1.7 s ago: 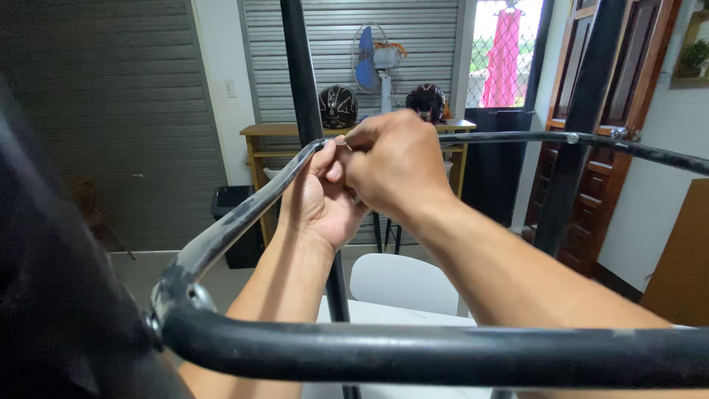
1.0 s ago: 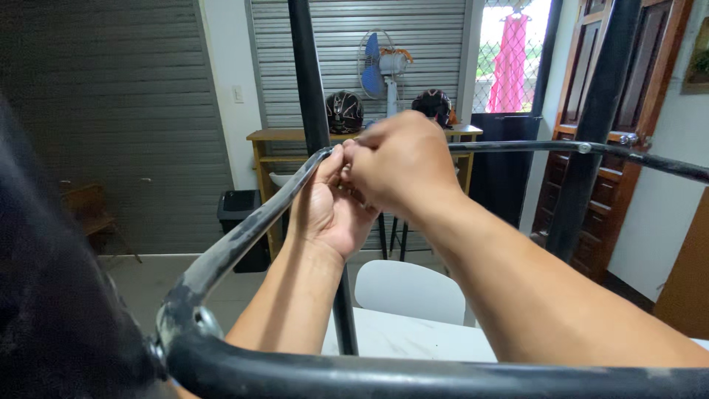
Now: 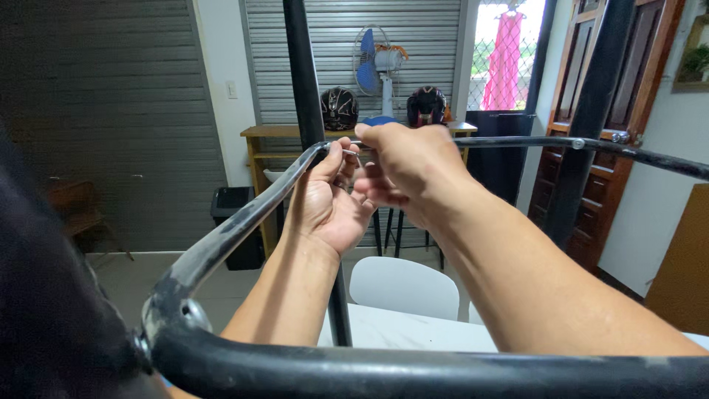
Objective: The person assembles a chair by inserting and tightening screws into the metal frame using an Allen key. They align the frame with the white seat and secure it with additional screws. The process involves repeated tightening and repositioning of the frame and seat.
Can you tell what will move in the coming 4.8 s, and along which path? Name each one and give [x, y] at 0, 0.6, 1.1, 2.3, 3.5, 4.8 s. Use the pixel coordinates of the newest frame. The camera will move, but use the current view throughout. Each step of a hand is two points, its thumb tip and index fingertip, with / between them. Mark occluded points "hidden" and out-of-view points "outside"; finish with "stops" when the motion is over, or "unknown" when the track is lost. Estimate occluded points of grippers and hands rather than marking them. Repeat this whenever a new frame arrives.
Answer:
small silver Allen key: [352, 154] [351, 144] [350, 134] hidden hidden [350, 146]
right hand: [362, 137]/[359, 155] [353, 136]/[344, 150] [341, 136]/[348, 150] [355, 157]/[341, 148] [351, 140]/[342, 153] [357, 137]/[349, 146]

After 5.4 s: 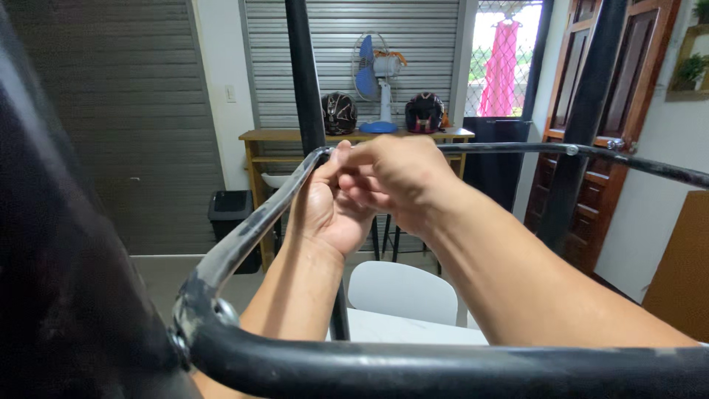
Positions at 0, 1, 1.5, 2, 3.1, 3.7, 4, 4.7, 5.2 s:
right hand: [339, 152]/[338, 158] [340, 149]/[345, 155] [352, 148]/[343, 158] [346, 142]/[344, 163] [350, 144]/[349, 165] [348, 142]/[350, 167] [346, 155]/[342, 148] [357, 158]/[368, 183] [345, 146]/[349, 153]

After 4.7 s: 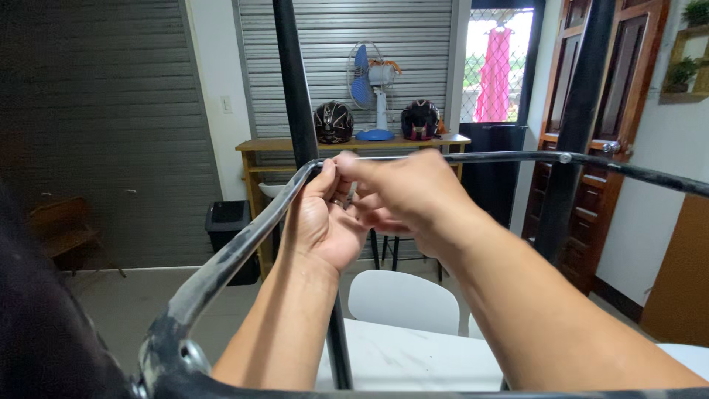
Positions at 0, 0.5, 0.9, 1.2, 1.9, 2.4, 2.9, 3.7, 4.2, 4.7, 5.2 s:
small silver Allen key: hidden hidden [345, 165] [350, 166] [348, 169] [346, 170] [345, 165] [349, 164] [347, 149] [348, 158] [349, 167]
left hand: [327, 164]/[338, 166] [331, 162]/[344, 165] [328, 160]/[339, 162] [332, 153]/[344, 157] [332, 162]/[343, 160] [330, 163]/[339, 162] [332, 158]/[344, 162] [333, 158]/[347, 160] [329, 156]/[345, 158] [337, 156]/[352, 159] [333, 163]/[343, 160]
right hand: [353, 169]/[365, 194] [340, 157]/[345, 164] [343, 161]/[346, 163] [350, 148]/[345, 176] [345, 169]/[342, 155] [365, 169]/[353, 162] [355, 154]/[341, 163] [347, 166]/[344, 159] [345, 157]/[348, 151] [348, 163]/[357, 177] [348, 174]/[347, 174]

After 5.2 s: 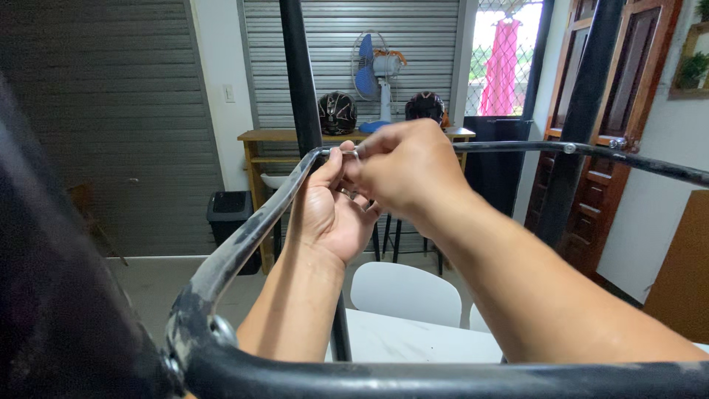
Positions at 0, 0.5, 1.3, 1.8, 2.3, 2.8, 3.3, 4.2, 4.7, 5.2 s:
right hand: [350, 159]/[349, 160] [355, 157]/[347, 146] [361, 155]/[370, 165] [353, 153]/[351, 147] [337, 139]/[338, 166] [327, 155]/[334, 167] [344, 133]/[335, 155] [345, 165]/[346, 165] [342, 145]/[336, 154] [340, 141]/[344, 163]

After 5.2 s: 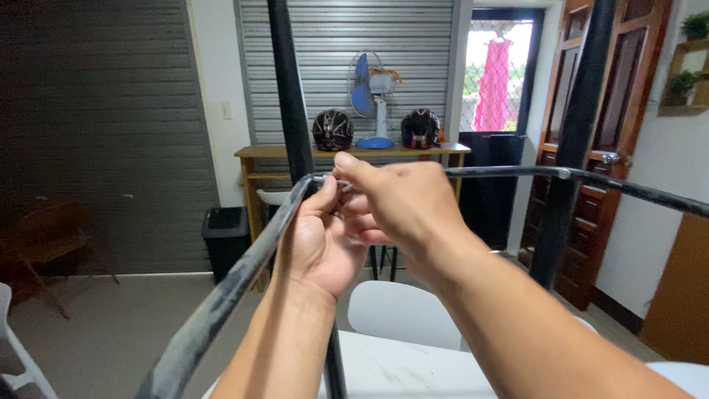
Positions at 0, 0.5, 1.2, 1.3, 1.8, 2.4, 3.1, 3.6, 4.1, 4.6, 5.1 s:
small silver Allen key: [345, 183] [341, 178] [342, 179] [343, 179] [341, 175] [342, 178] [342, 176] [355, 172] [381, 217] [380, 228] hidden
left hand: [330, 175]/[348, 179] [325, 172]/[339, 168] [325, 175]/[343, 172] [325, 178]/[341, 175] [323, 174]/[337, 168] [329, 168]/[341, 169] [327, 171]/[340, 170] [319, 170]/[331, 175] [319, 168]/[331, 173] [311, 168]/[322, 176] [312, 173]/[328, 179]
right hand: [345, 172]/[348, 193] [346, 175]/[350, 202] [339, 165]/[349, 180] [349, 166]/[357, 206] [345, 176]/[349, 175] [346, 166]/[334, 167] [346, 165]/[335, 173] [356, 175]/[360, 182] [370, 201]/[357, 190] [362, 189]/[355, 195] [328, 157]/[335, 184]

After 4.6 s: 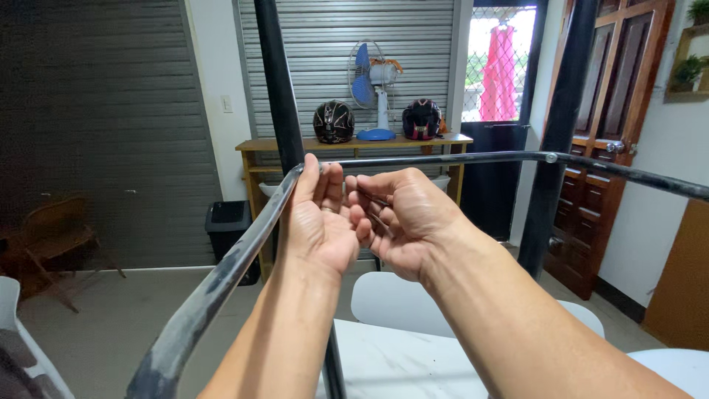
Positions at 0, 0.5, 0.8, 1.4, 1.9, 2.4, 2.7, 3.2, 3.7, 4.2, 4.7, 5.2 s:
left hand: [310, 157]/[322, 165] [311, 163]/[327, 168] [310, 177]/[319, 181] [300, 178]/[277, 148] [300, 176]/[295, 177] [297, 174]/[290, 170] [302, 175]/[294, 172] [305, 171]/[298, 166] [306, 177]/[299, 165] [319, 179]/[302, 165] [314, 178]/[303, 166] [311, 177]/[302, 165]
right hand: [360, 177]/[353, 183] [327, 146]/[333, 172] [324, 150]/[327, 178] [308, 171]/[323, 170] [313, 168]/[321, 166] [302, 155]/[309, 179] [316, 171]/[328, 168] [322, 154]/[323, 182] [322, 169]/[339, 168] [322, 152]/[321, 181] [320, 162]/[331, 183] [326, 174]/[338, 170]

